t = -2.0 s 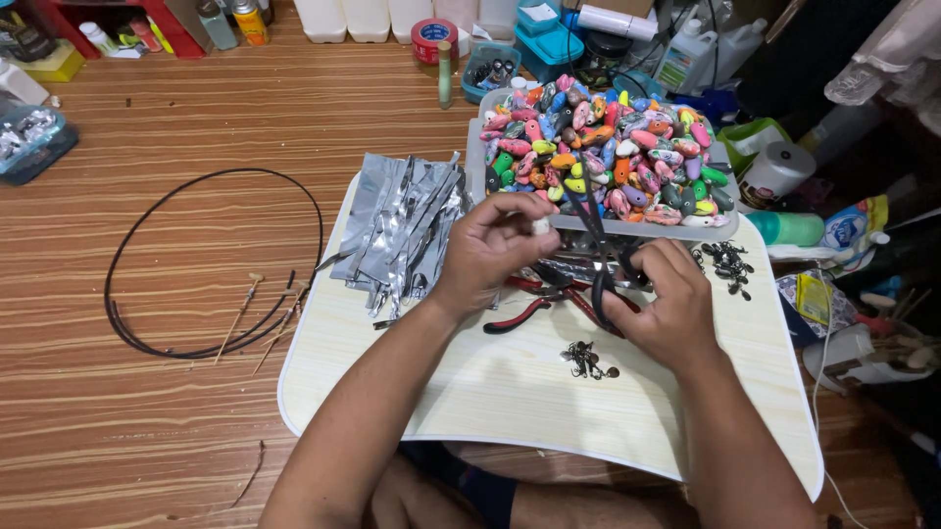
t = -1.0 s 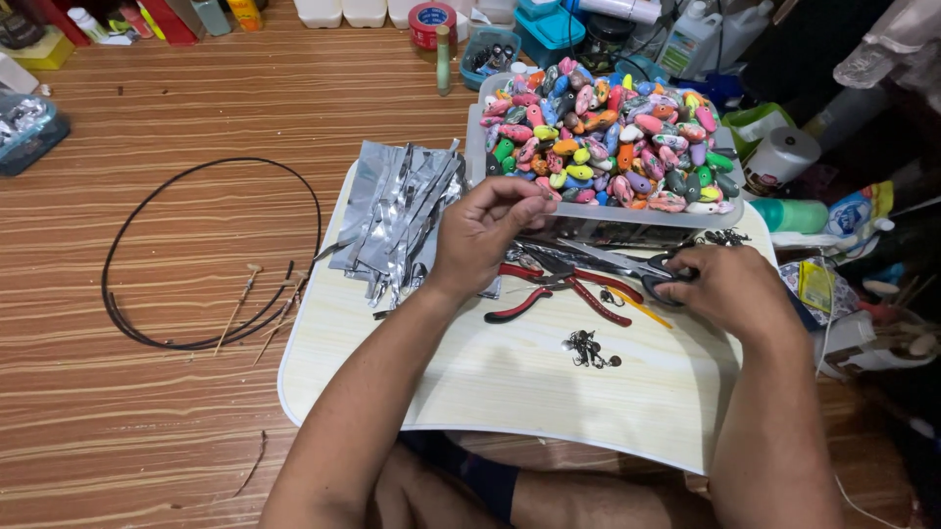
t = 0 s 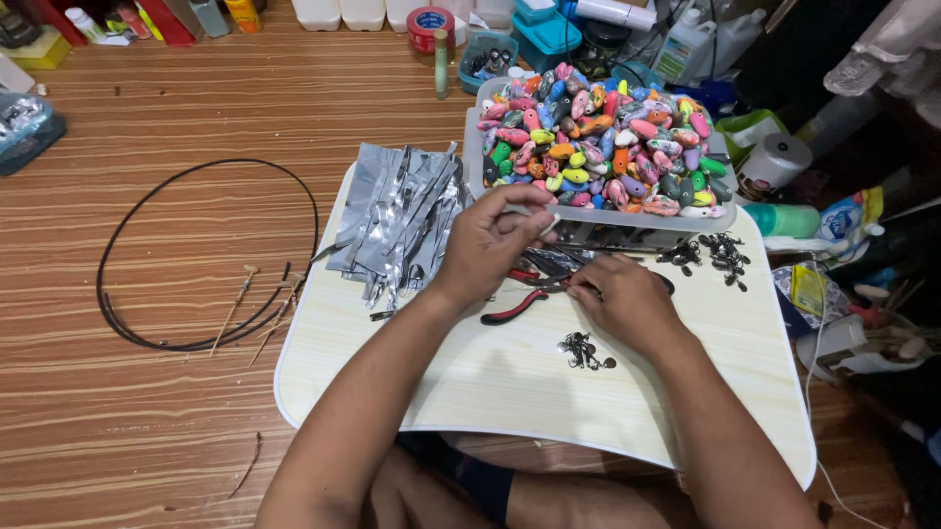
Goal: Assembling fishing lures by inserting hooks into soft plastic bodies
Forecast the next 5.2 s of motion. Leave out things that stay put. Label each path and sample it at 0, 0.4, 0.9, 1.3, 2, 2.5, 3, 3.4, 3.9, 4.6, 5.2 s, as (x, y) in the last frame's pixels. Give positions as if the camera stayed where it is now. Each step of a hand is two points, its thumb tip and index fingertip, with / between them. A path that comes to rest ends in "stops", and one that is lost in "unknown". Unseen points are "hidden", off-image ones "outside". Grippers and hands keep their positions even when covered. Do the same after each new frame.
white soft plastic lure body: (548, 220) (523, 195) (557, 218) (557, 222) (579, 240) (584, 245) (587, 251) (584, 249) (586, 251) (552, 234) (582, 254)
fishing hook with spinner blade: (591, 291) (626, 267) (596, 250) (591, 255) (590, 259) (594, 261) (597, 264) (594, 263) (597, 264) (594, 262) (589, 262)
left hand: (551, 219)/(551, 194) (509, 191)/(523, 167) (540, 213)/(556, 190) (536, 209)/(556, 191) (558, 229)/(578, 214) (564, 238)/(583, 222) (568, 244)/(584, 227) (565, 241)/(583, 224) (569, 245)/(585, 229) (547, 223)/(562, 212) (584, 252)/(584, 236)
right hand: (578, 295)/(575, 286) (606, 262)/(602, 257) (607, 260)/(609, 250) (601, 259)/(605, 250) (594, 268)/(597, 255) stops

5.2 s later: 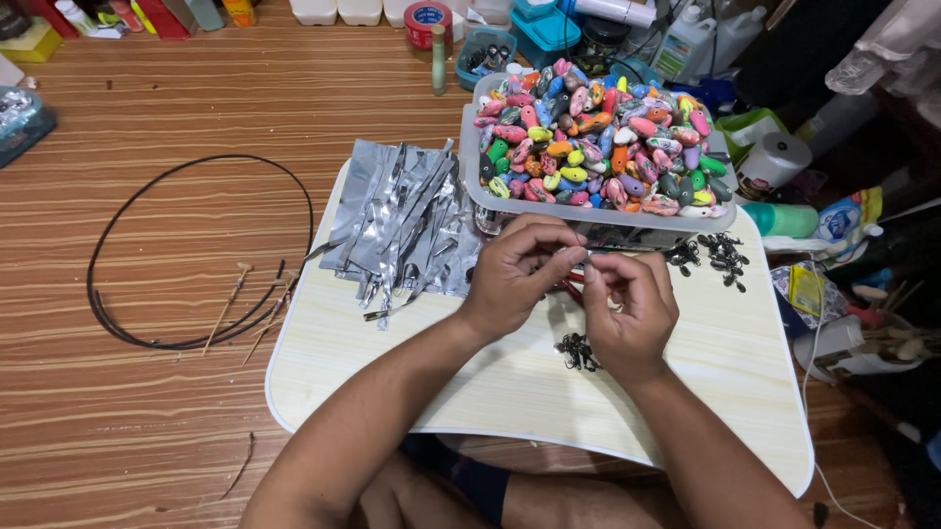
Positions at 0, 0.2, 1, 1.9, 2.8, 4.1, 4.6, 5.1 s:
white soft plastic lure body: (579, 256) (578, 257) (577, 256) (557, 230) (579, 249) (585, 256) (586, 265) (584, 270)
left hand: (581, 253)/(581, 238) (578, 252)/(578, 237) (572, 248)/(576, 233) (543, 216)/(560, 198) (562, 237)/(582, 223) (569, 245)/(588, 233) (573, 255)/(589, 244) (573, 265)/(586, 256)
right hand: (590, 266)/(595, 258) (588, 262)/(593, 256) (589, 268)/(589, 258) (592, 266)/(593, 253) (588, 269)/(593, 258) (592, 273)/(591, 265) (591, 276)/(589, 272) (593, 278)/(586, 275)

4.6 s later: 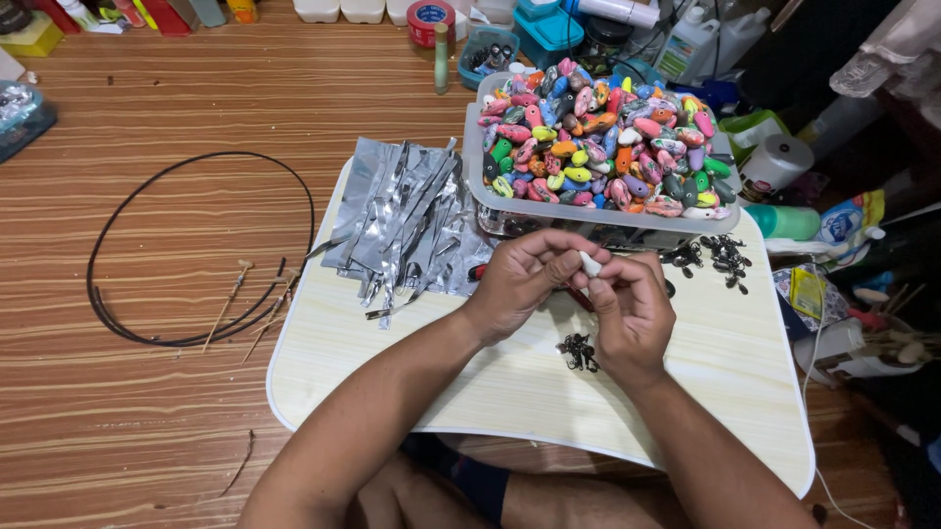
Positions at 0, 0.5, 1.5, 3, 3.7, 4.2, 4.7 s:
white soft plastic lure body: (590, 264) (588, 269) (582, 267) (587, 252) (565, 230) stops
left hand: (577, 254)/(592, 244) (577, 264)/(590, 256) (574, 260)/(586, 255) (581, 252)/(593, 223) (546, 223)/(567, 204) stops
right hand: (594, 276)/(592, 272) (596, 278)/(589, 274) (585, 281)/(583, 270) (594, 278)/(592, 272) (585, 273)/(582, 254) (593, 275)/(590, 258) (588, 277)/(585, 262)

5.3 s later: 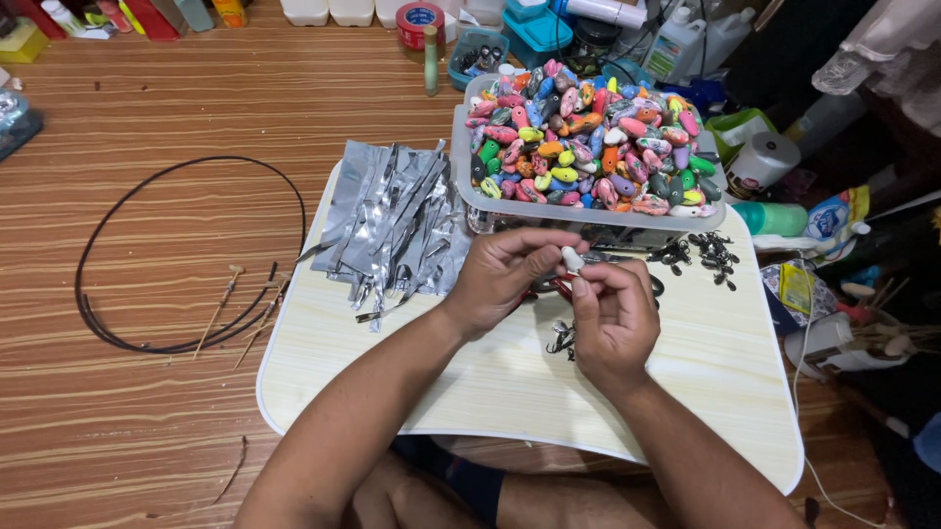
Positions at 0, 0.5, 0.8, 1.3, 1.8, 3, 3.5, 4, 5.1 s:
white soft plastic lure body: (572, 259) (574, 265) (574, 263) (576, 271) (575, 272) (566, 275) (553, 248) (557, 250) (525, 215)
fishing hook with spinner blade: (578, 275) hidden hidden hidden hidden hidden (556, 268) hidden (536, 296)
left hand: (557, 249)/(573, 234) (562, 254)/(577, 241) (563, 255)/(577, 243) (566, 265)/(578, 253) (564, 267)/(576, 257) (566, 266)/(567, 272) (542, 241)/(553, 230) (573, 265)/(555, 238) (533, 220)/(520, 205)
right hand: (578, 280)/(581, 266) (582, 281)/(583, 272) (581, 282)/(580, 272) (587, 281)/(585, 276) (587, 281)/(584, 278) (566, 289)/(559, 276) (564, 283)/(557, 266) (549, 285)/(548, 272) (548, 296)/(541, 281)

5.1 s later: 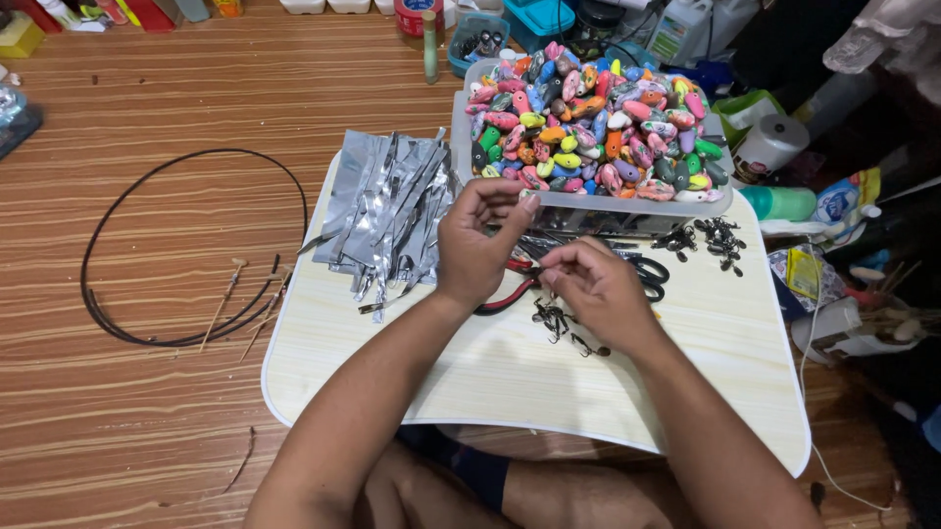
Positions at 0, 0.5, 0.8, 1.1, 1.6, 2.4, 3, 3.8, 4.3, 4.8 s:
white soft plastic lure body: (526, 197) (509, 188) (511, 192) (512, 197) (514, 204) (515, 197) (542, 215) (554, 224) (549, 216) (572, 239)
fishing hook with spinner blade: (538, 279) (537, 284) (534, 293) (539, 305) (542, 312) (545, 321) (556, 254) (560, 252) (558, 252) (584, 246)
small bunch of hooks with spinner blades: (560, 325) (560, 325) (560, 325) (553, 326) (549, 325) (544, 329) (506, 338) stops
left hand: (534, 202)/(521, 187) (514, 190)/(502, 183) (503, 182)/(491, 178) (517, 194)/(502, 188) (524, 208)/(508, 200) (509, 184)/(494, 178) (532, 206)/(536, 187) (557, 236)/(546, 218) (554, 226)/(541, 205) (573, 249)/(567, 235)
right hand: (551, 279)/(543, 264) (557, 291)/(549, 262) (557, 304)/(535, 286) (554, 321)/(544, 301) (554, 328)/(545, 303) (565, 375)/(561, 333) (555, 264)/(562, 242) (561, 255)/(560, 251) (559, 257)/(559, 249) (600, 246)/(593, 234)

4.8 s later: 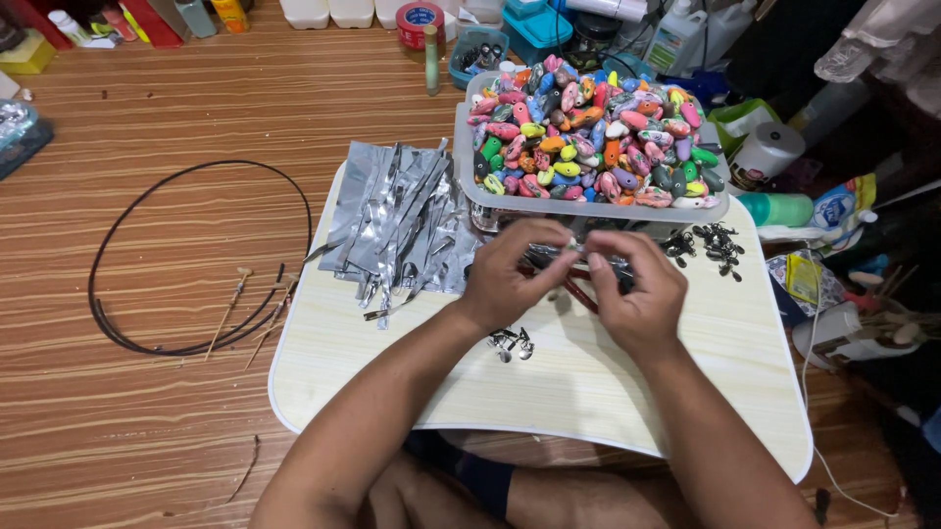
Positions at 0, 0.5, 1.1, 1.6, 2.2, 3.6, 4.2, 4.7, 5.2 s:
white soft plastic lure body: (572, 245) (579, 255) (563, 265) (565, 263) (557, 266) (546, 270) (564, 276) (590, 251) (595, 258)
left hand: (574, 255)/(567, 242) (579, 263)/(577, 254) (573, 265)/(572, 253) (574, 268)/(573, 250) (572, 272)/(566, 260) (555, 280)/(554, 271) (571, 283)/(578, 274) (569, 258)/(566, 233) (567, 255)/(575, 239)
right hand: (600, 253)/(593, 240) (588, 256)/(595, 251) (623, 248)/(657, 219) (585, 265)/(584, 244) (587, 268)/(584, 259) (590, 280)/(591, 284) (577, 287)/(573, 269) (603, 259)/(600, 244) (597, 265)/(598, 244)

